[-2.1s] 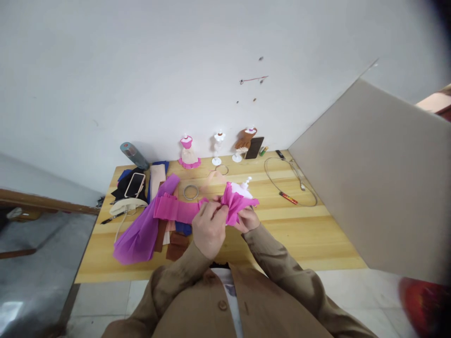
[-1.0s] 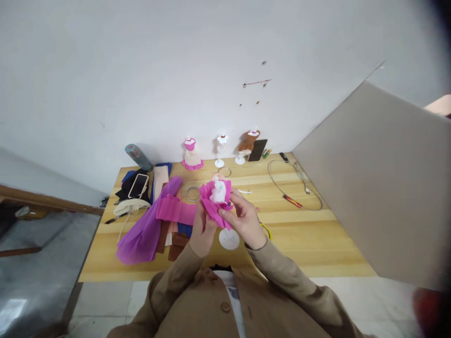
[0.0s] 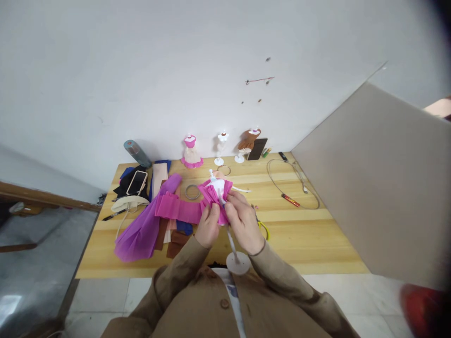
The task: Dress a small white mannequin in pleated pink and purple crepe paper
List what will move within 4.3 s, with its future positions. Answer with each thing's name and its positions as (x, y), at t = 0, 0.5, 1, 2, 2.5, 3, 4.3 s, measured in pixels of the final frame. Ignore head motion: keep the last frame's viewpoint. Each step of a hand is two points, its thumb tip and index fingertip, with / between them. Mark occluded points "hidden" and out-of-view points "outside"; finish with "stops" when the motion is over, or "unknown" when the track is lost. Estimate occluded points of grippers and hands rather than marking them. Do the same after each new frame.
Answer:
pleated pink crepe paper piece: (215, 199) (216, 201) (220, 200) (214, 202) (215, 201) (218, 202) (227, 198)
right hand: (224, 201)/(217, 201) (230, 198)/(228, 204) (238, 194)/(239, 204) (228, 204)/(224, 204) (227, 205)/(224, 206) (233, 205)/(234, 211) (234, 204)/(232, 206)

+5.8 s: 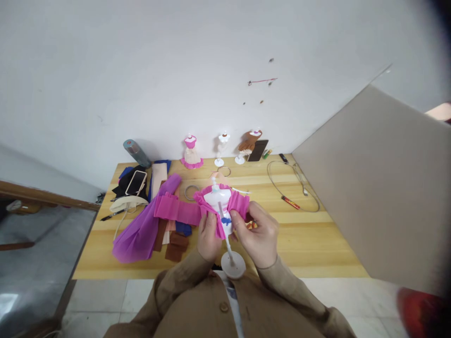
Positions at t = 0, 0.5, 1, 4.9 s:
small white mannequin on a stand: hidden (223, 213) (225, 213) (226, 202)
right hand: (236, 210)/(241, 225) (234, 214)/(239, 226) (238, 215)/(232, 214) (238, 215)/(225, 205)

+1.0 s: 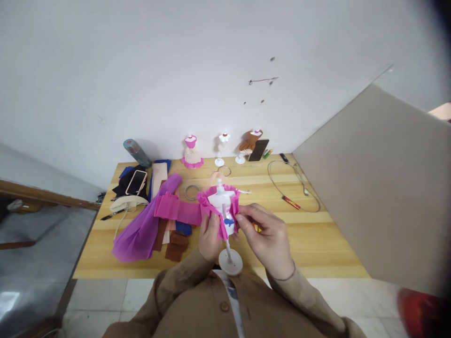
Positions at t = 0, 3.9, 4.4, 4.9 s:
small white mannequin on a stand: (225, 213) (226, 202) (230, 204) (232, 207)
pleated pink crepe paper piece: (218, 209) (223, 207) (230, 203) (233, 200)
left hand: (216, 209)/(224, 215) (226, 210)/(226, 199) unknown
right hand: (238, 215)/(232, 214) (238, 215)/(225, 205) (230, 207)/(225, 208) (238, 201)/(230, 201)

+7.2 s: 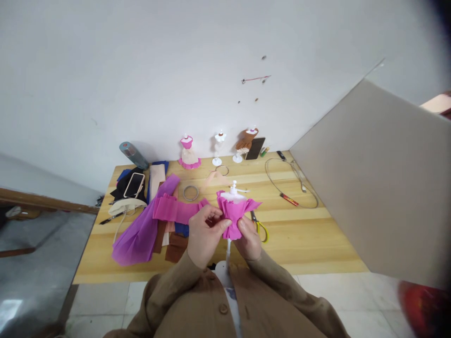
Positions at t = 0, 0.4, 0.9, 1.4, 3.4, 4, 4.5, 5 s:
small white mannequin on a stand: (233, 208) (231, 209) (213, 197) (212, 198) (216, 207) stops
pleated pink crepe paper piece: (233, 214) (231, 217) (211, 200) (208, 199) (216, 205) stops
right hand: (237, 220)/(230, 217) (226, 225)/(224, 213) (213, 211)/(207, 198) (217, 209)/(206, 198) (218, 210)/(223, 211) stops

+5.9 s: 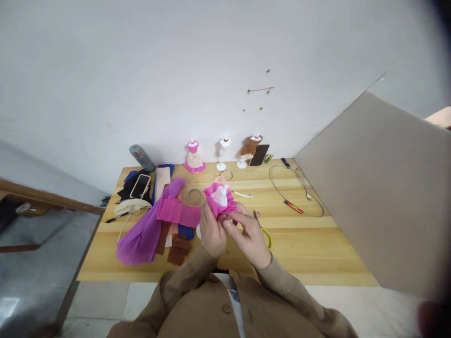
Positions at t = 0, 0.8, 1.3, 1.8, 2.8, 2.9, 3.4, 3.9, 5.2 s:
pleated pink crepe paper piece: (220, 205) (228, 207) (229, 206) (227, 205) (226, 206) stops
right hand: (225, 219)/(223, 226) (226, 216)/(230, 223) (227, 211)/(231, 215) (230, 209)/(229, 209) (238, 204)/(238, 210) (238, 204)/(238, 209) (238, 205)/(236, 206) (233, 208)/(233, 211) (230, 206)/(229, 214)

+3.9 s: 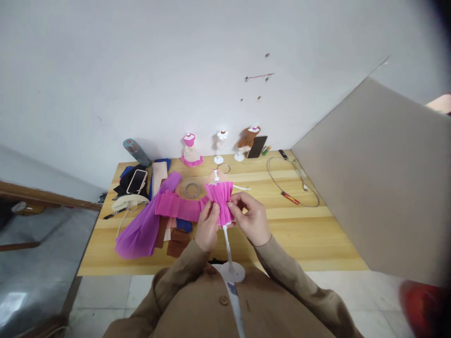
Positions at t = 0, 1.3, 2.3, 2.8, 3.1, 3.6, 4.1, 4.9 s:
right hand: (230, 202)/(229, 205) (226, 199)/(225, 207) (227, 204)/(223, 211) (226, 204)/(222, 211) (224, 204)/(222, 211) (225, 203)/(223, 214) (224, 203)/(223, 214) (229, 215)/(222, 213)

